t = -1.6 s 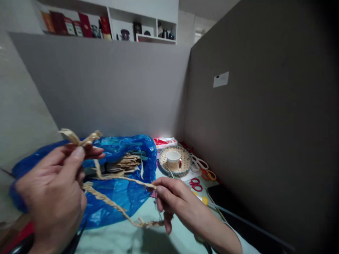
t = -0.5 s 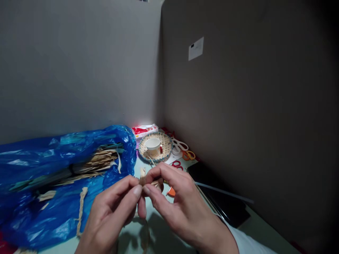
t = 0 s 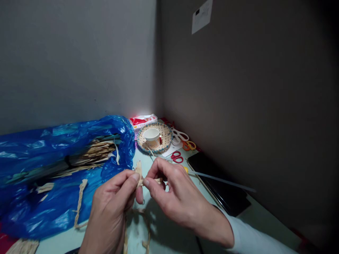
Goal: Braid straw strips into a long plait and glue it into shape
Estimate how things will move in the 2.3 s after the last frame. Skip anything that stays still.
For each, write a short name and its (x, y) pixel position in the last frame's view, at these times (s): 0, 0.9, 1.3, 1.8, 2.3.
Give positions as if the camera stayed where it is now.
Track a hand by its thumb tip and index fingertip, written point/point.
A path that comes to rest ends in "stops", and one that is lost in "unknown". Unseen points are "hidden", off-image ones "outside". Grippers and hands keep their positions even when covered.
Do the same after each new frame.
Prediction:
braided straw plait: (140, 180) (154, 183) (153, 182) (153, 176) (127, 165)
left hand: (142, 173)/(138, 196) (160, 179)/(154, 198) (153, 176)/(148, 198) (156, 176)/(157, 190) (134, 166)/(133, 172)
right hand: (146, 181)/(151, 186) (152, 169)/(154, 177) (149, 168)/(151, 170) (151, 171)/(155, 175) (182, 182)/(186, 192)

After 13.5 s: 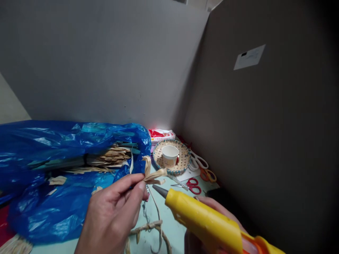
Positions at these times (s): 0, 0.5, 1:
braided straw plait: (149, 178) (174, 206) (179, 213)
left hand: (152, 182)/(146, 177) (180, 211)/(176, 206) unknown

